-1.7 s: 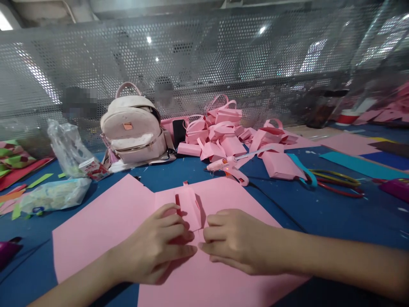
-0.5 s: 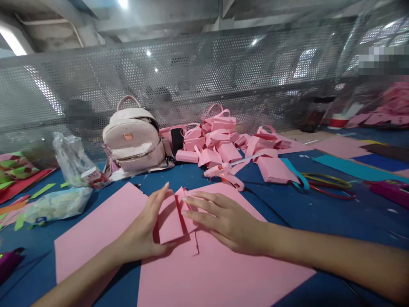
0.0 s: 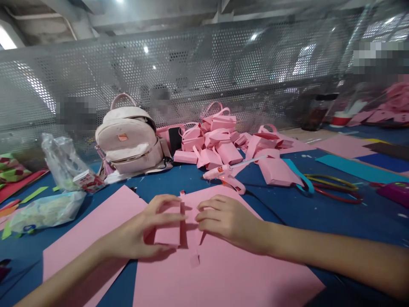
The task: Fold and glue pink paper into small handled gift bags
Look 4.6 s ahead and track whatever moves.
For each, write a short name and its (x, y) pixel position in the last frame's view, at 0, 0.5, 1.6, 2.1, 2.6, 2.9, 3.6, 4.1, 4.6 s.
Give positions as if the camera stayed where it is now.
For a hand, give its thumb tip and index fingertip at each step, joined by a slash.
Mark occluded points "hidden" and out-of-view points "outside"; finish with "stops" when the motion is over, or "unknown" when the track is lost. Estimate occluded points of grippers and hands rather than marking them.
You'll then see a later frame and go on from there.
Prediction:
partly folded pink paper gift bag: (181, 223) (183, 218) (180, 220) (181, 217) (183, 217) (184, 218) (184, 210) stops
left hand: (171, 244)/(190, 218) (184, 257)/(192, 224) (177, 239)/(189, 221) (178, 238)/(190, 221) (179, 254)/(189, 211) (185, 248)/(186, 212) (183, 218)/(186, 209) (180, 221)/(187, 214) (181, 222)/(186, 215)
right hand: (203, 223)/(200, 228) (203, 212)/(199, 218) (185, 189)/(186, 194) (186, 192)/(186, 198) (186, 195)/(188, 199) (191, 197)/(188, 199) (223, 203)/(212, 199) (235, 183)/(233, 172) (219, 179)/(222, 180)

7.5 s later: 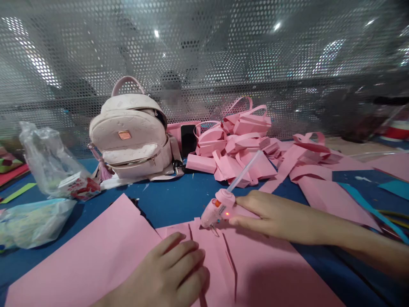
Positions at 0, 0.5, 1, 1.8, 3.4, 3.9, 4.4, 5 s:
pink hot glue gun: hidden hidden (221, 208) (219, 195) hidden (221, 210) (222, 210) (226, 196)

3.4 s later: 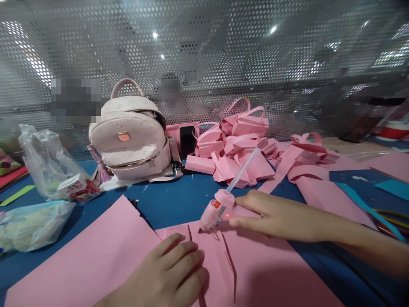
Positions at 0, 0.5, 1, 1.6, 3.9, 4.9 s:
partly folded pink paper gift bag: (201, 262) (201, 262) (202, 263) (201, 264) (200, 293) (193, 273)
pink hot glue gun: hidden (219, 210) (221, 210) (224, 196) (255, 200) (255, 200)
left hand: (203, 284)/(206, 269) (202, 285)/(206, 269) (201, 284)/(207, 270) (203, 287)/(208, 271) outside outside/(210, 301)

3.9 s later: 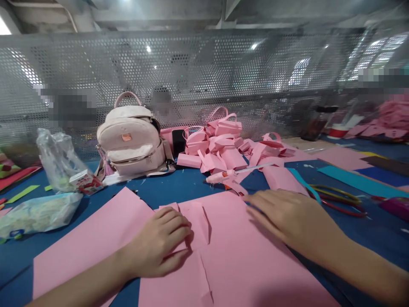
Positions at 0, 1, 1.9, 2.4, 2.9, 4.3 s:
partly folded pink paper gift bag: (186, 230) (181, 220) (185, 230) (187, 229) (188, 232) (185, 235)
left hand: (188, 247)/(194, 239) (179, 236)/(191, 229) (199, 260)/(204, 253) (198, 255)/(200, 251) (201, 258)/(203, 255) (198, 256)/(205, 264)

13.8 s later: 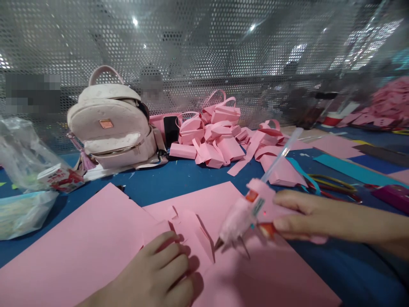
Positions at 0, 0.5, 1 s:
pink hot glue gun: (252, 211) (249, 167) (250, 170)
right hand: (263, 208)/(272, 222) (249, 174)/(254, 181) (259, 178)/(261, 185)

